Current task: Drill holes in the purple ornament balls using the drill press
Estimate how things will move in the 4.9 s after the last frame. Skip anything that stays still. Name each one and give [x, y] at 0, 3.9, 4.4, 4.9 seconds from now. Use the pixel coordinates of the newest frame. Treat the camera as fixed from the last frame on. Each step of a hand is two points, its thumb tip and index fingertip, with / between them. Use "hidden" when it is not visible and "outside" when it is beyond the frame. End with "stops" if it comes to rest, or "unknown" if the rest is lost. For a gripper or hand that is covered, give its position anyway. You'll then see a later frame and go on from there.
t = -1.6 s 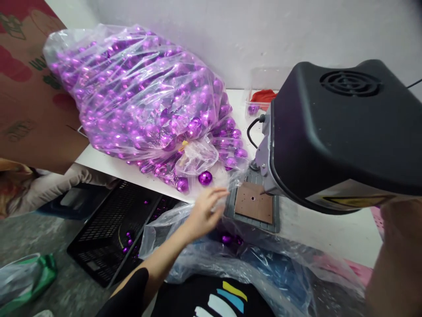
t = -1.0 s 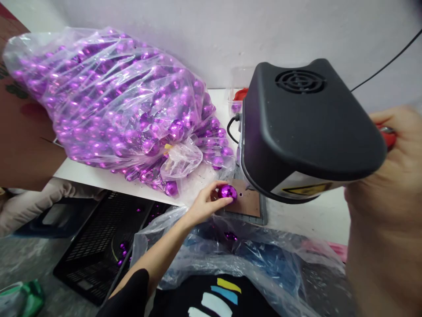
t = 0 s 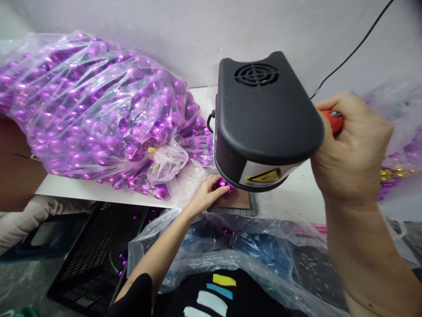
red drill press lever handle: [333, 122] [349, 142] [345, 140] [341, 129]
purple ornament ball: [225, 184] [204, 234] hidden hidden
left hand: [230, 187]/[229, 179] [202, 194]/[206, 186] [193, 160]/[191, 154] [198, 170]/[193, 159]
right hand: [299, 108]/[300, 123] [313, 129]/[303, 134] [307, 127]/[302, 133] [305, 115]/[300, 129]

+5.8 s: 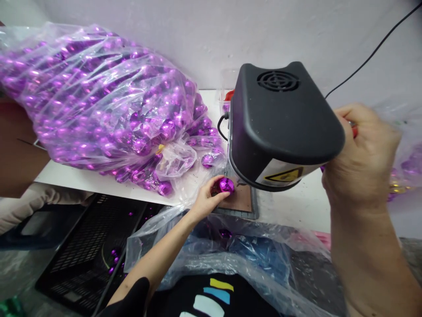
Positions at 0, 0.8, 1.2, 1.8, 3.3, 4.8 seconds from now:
red drill press lever handle: [353, 129] [355, 128] [355, 130] [322, 213] [346, 193] [355, 130]
purple ornament ball: [226, 185] [236, 189] [235, 190] [233, 191] [234, 190] hidden
purple ornament ball: [208, 161] [208, 161] [208, 161] [208, 161] [208, 161] [228, 189]
left hand: [230, 192]/[227, 179] [242, 196]/[238, 183] [243, 197]/[238, 188] [242, 198]/[238, 187] [244, 198]/[238, 182] [235, 198]/[231, 183]
right hand: [320, 113]/[311, 132] [327, 112]/[312, 131] [326, 113]/[311, 132] [293, 202]/[299, 202] [307, 184]/[305, 180] [321, 113]/[312, 131]

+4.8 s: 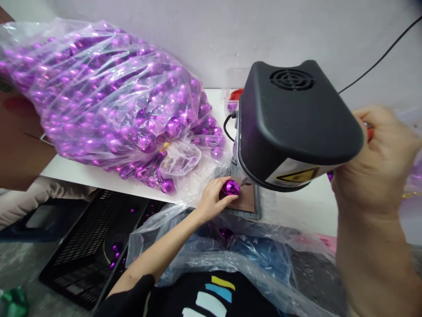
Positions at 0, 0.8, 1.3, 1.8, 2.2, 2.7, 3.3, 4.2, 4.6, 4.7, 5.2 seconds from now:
red drill press lever handle: [369, 131] [365, 130] [374, 153] [329, 216] [320, 219] [311, 222] [344, 202] [366, 134] stops
purple ornament ball: [216, 152] [216, 152] [216, 152] [216, 152] [216, 152] [216, 152] [216, 152] [210, 155] [213, 165] [211, 173] [227, 183]
left hand: [238, 197]/[234, 183] [244, 198]/[241, 182] [245, 197]/[241, 182] [246, 198]/[241, 184] [246, 198]/[241, 186] [246, 198]/[241, 182] [246, 196]/[242, 182] [216, 155]/[218, 153] [217, 170]/[215, 162] [214, 173]/[214, 165] [233, 190]/[230, 177]
right hand: [333, 112]/[322, 131] [339, 111]/[320, 132] [342, 140]/[325, 147] [297, 207]/[302, 204] [299, 205]/[296, 205] [292, 211]/[289, 206] [313, 189]/[308, 184] [330, 117]/[320, 130] [333, 115]/[321, 131] stops

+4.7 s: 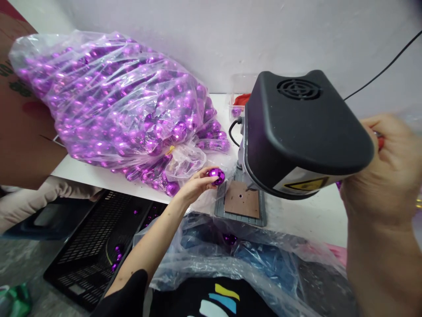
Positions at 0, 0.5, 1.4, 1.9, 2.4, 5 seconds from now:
red drill press lever handle: [380, 141] [378, 140] [379, 139] [390, 179] [335, 231] hidden
purple ornament ball: [216, 177] [232, 188] [244, 194] [242, 195] [242, 195] hidden
left hand: [219, 178]/[219, 169] [238, 195]/[235, 181] [252, 202]/[247, 189] stops
right hand: [342, 123]/[331, 139] [344, 122]/[329, 141] [349, 122]/[332, 140] [350, 165]/[333, 163] [308, 218]/[307, 215] [350, 121]/[329, 143]

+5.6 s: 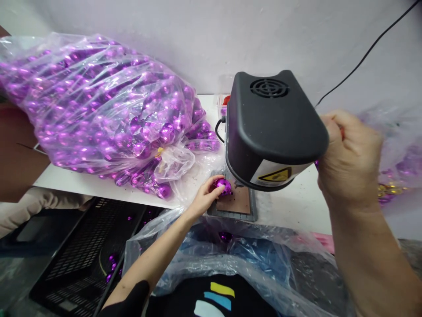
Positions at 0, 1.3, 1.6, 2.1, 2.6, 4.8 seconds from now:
red drill press lever handle: hidden [339, 130] [341, 189] [310, 218] [303, 221] [341, 133]
purple ornament ball: [224, 187] [234, 192] [233, 192] [232, 193] [233, 192] hidden
left hand: [225, 186]/[225, 178] [240, 201]/[236, 184] [241, 201]/[237, 187] [240, 201]/[236, 186] [240, 201]/[235, 184] [156, 182]/[156, 174]
right hand: [317, 116]/[301, 137] [323, 122]/[305, 139] [309, 179]/[303, 181] [287, 208]/[286, 207] [282, 208]/[279, 208] [305, 120]/[303, 137]

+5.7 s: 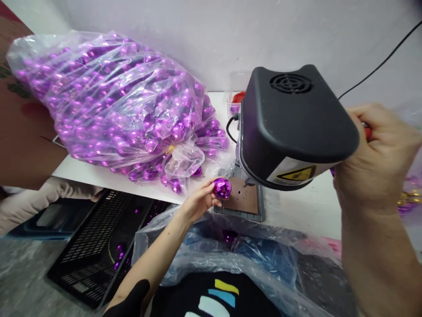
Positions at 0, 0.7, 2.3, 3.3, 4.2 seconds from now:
red drill press lever handle: [367, 132] [364, 131] [367, 129] [346, 207] [318, 222]
purple ornament ball: [222, 188] [240, 190] stops
left hand: [214, 182]/[222, 178] [245, 197]/[243, 182] [248, 199]/[245, 187] [249, 200]/[244, 184] [249, 200]/[244, 183]
right hand: [339, 111]/[317, 127] [337, 111]/[316, 127] [346, 109]/[320, 126] [311, 196]/[313, 192] [300, 207]/[296, 208]

